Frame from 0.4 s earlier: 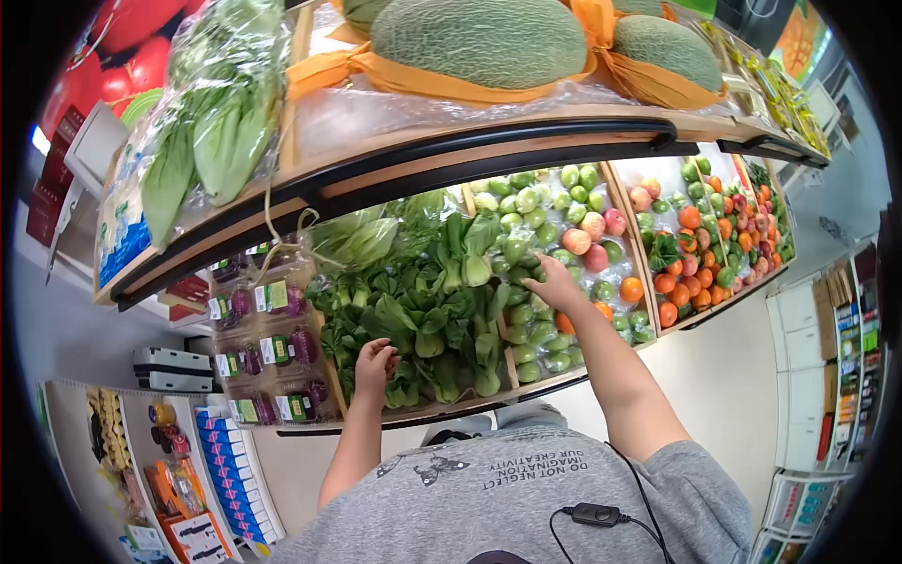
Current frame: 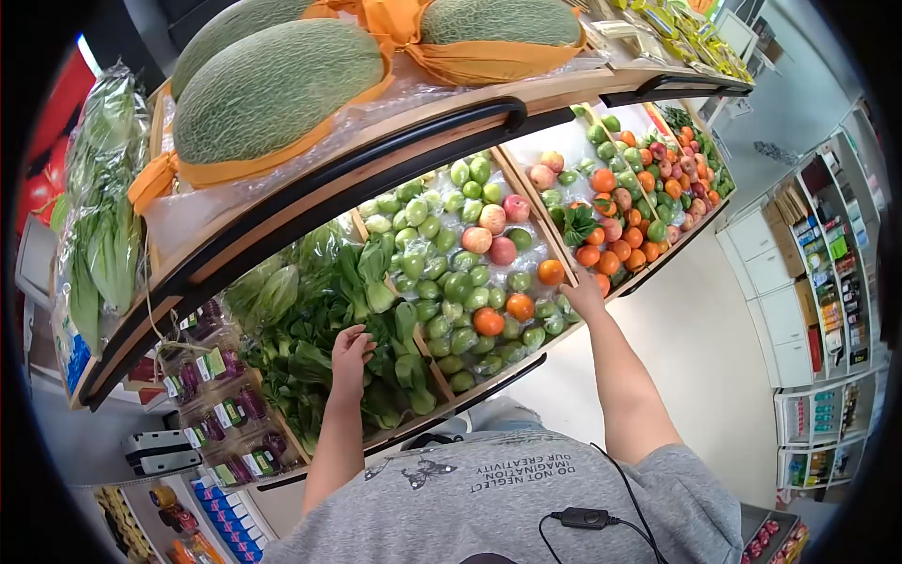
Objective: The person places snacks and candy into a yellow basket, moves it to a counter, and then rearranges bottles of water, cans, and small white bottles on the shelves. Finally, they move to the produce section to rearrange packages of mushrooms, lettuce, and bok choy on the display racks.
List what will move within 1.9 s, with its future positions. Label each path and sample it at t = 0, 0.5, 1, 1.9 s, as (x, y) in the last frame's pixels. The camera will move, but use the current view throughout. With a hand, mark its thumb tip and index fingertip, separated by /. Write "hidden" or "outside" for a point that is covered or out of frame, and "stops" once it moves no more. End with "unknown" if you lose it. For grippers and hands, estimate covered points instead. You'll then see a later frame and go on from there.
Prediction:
small green bok choy: (576, 224) (578, 219) (506, 246) (266, 366)
left hand: (363, 334)/(362, 327) (377, 339)/(374, 333) (439, 335)/(416, 320) (280, 371)/(271, 364)
right hand: (561, 287)/(574, 264) (572, 235)/(586, 213) (511, 255)/(510, 250) (441, 352)/(438, 348)

